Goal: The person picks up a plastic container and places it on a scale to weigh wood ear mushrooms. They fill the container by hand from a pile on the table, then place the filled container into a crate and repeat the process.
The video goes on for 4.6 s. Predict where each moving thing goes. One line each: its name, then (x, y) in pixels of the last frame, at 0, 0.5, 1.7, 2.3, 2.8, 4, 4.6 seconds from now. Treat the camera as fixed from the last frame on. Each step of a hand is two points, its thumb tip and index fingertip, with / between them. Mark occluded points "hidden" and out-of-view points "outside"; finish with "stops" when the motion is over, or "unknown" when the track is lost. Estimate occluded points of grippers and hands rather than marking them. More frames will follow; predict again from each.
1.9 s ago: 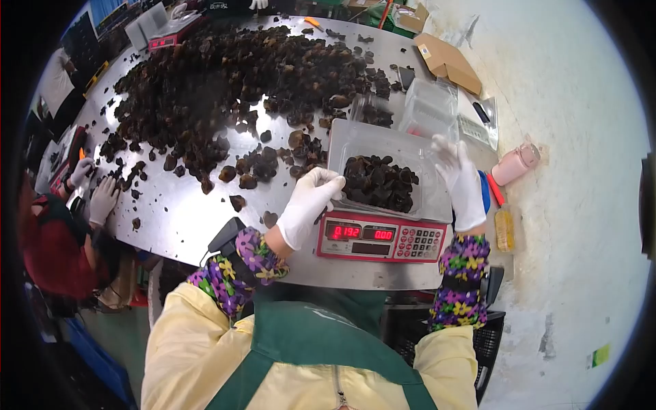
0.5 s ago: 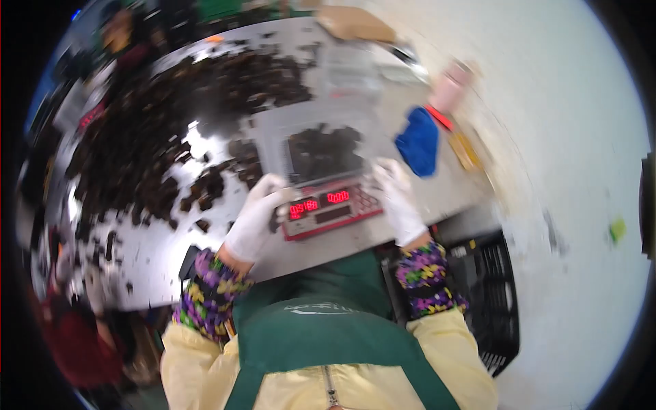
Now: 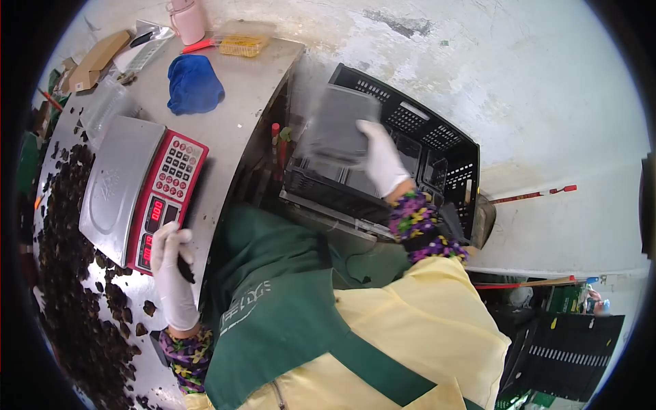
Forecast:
clear plastic clamshell container: (339, 125) (344, 138) hidden hidden hidden hidden hidden
clear plastic clamshell container: (107, 109) (107, 109) (107, 109) (104, 192) (112, 203) stops
left hand: (173, 234)/(175, 224) (136, 294)/(139, 287) (141, 334)/(138, 335) (154, 327)/(153, 331) (116, 220)/(107, 216) (121, 277)/(110, 271) (96, 261)/(92, 258)
right hand: (361, 123)/(355, 114) (357, 92)/(363, 83) (152, 14)/(145, 20) (132, 200)/(124, 201) (140, 222)/(134, 214) (136, 207)/(124, 212) (136, 204)/(124, 210)

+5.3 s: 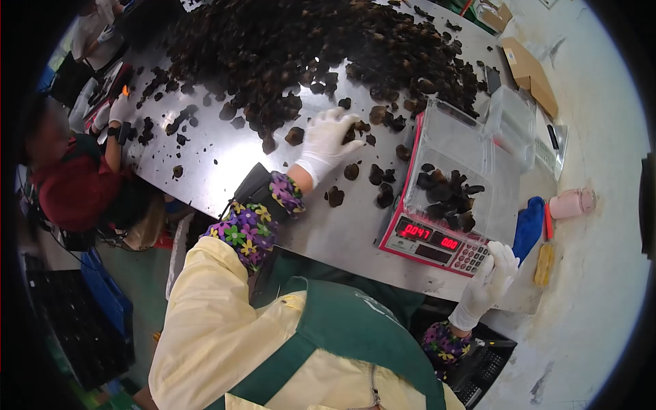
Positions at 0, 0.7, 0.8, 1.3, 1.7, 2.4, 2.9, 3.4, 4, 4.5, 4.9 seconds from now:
handful of wood ear mushrooms: (351, 131) (272, 140) (270, 144) (291, 135) (304, 149) (326, 148) (388, 145) (454, 199) hidden hidden hidden
small bunch of wood ear mushrooms: hidden hidden hidden hidden hidden (387, 190) (387, 190) (387, 190) (379, 175) (383, 175) (386, 199)
left hand: (359, 138)/(357, 122) (256, 124)/(275, 124) (258, 122)/(274, 124) (300, 136)/(299, 125) (310, 151)/(305, 144) (330, 153)/(324, 140) (398, 153)/(407, 140) (424, 159)/(426, 147) (374, 178)/(378, 164) (384, 183)/(388, 175) (384, 205)/(387, 194)

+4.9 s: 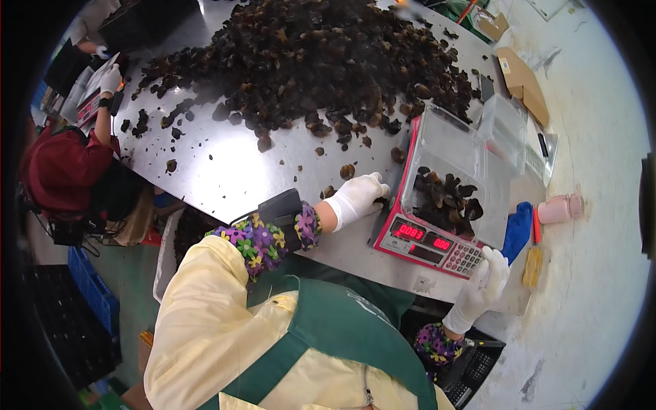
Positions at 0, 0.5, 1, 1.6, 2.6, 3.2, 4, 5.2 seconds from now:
small bunch of wood ear mushrooms: (381, 200) (464, 195) hidden hidden hidden hidden hidden hidden
left hand: (378, 206)/(382, 195) (464, 202)/(474, 181) (262, 124)/(246, 106) (168, 117)/(149, 127) (174, 116)/(179, 121) (194, 113)/(168, 106) (225, 115)/(206, 94) (230, 114)/(203, 96)
right hand: (485, 262)/(486, 251) (474, 262)/(474, 249) (339, 264)/(340, 240) (312, 240)/(322, 203) unknown

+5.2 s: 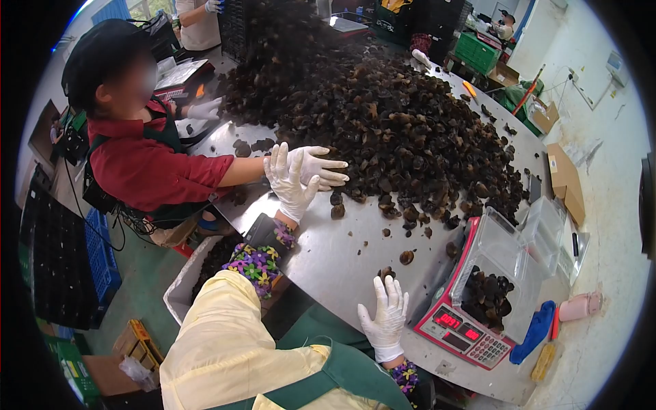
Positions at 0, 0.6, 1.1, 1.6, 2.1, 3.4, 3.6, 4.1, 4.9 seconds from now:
left hand: (317, 174)/(298, 148) (318, 174)/(300, 147) (318, 174)/(300, 147) (318, 174)/(300, 146) (318, 174)/(301, 147) (313, 180)/(284, 159) (315, 180)/(290, 159) stops

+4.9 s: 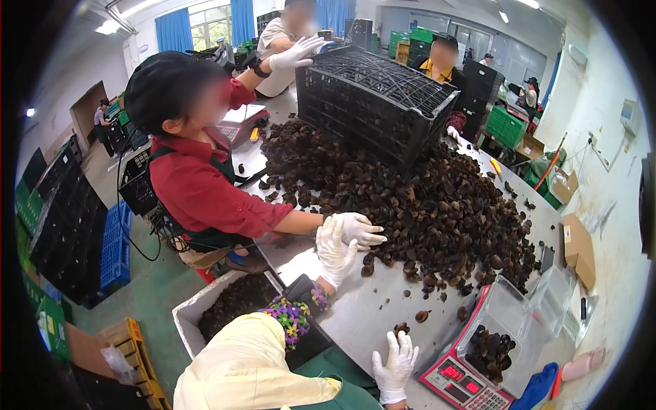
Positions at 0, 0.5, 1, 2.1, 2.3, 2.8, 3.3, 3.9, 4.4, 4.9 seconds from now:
left hand: (355, 241)/(339, 219) (354, 241)/(339, 219) (353, 239)/(340, 219) (356, 242)/(346, 220) (356, 242)/(350, 220) (416, 207)/(412, 182) (423, 280)/(432, 262) (371, 330)/(376, 325) (375, 299)/(377, 294) (393, 266)/(394, 258)
right hand: (374, 356)/(391, 335) (373, 356)/(390, 336) (374, 357)/(389, 337) (374, 356)/(389, 336) (376, 355)/(389, 336) (376, 355)/(389, 336) (377, 354)/(388, 337) (381, 368)/(385, 357) stops

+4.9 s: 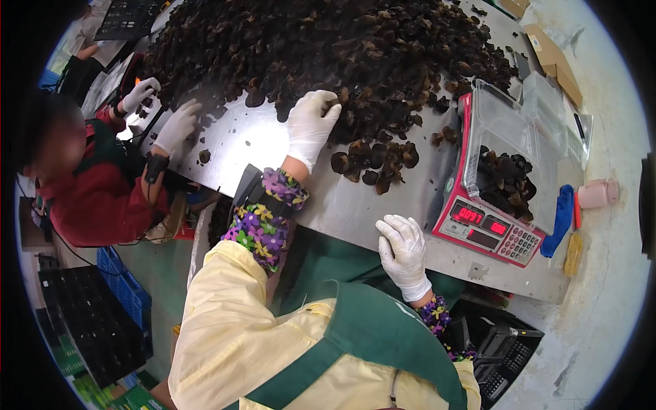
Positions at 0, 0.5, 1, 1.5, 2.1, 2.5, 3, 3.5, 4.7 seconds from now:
brown wood ear mushroom clump: hidden hidden hidden hidden hidden hidden (377, 149) (351, 210) hidden
left hand: (334, 107)/(330, 97) (216, 186)/(208, 177) (327, 113)/(326, 109) (279, 129)/(291, 128) (360, 181)/(357, 169) (377, 152)/(381, 143) (346, 140)/(343, 144) (326, 169)/(332, 165) (339, 171)/(342, 161)
right hand: (383, 239)/(380, 224) (380, 238)/(378, 222) (381, 240)/(380, 225) (380, 239)/(379, 224) (386, 201)/(387, 181) (388, 231)/(389, 218) (389, 232)/(389, 220) (373, 226)/(387, 183) (402, 228)/(400, 216)

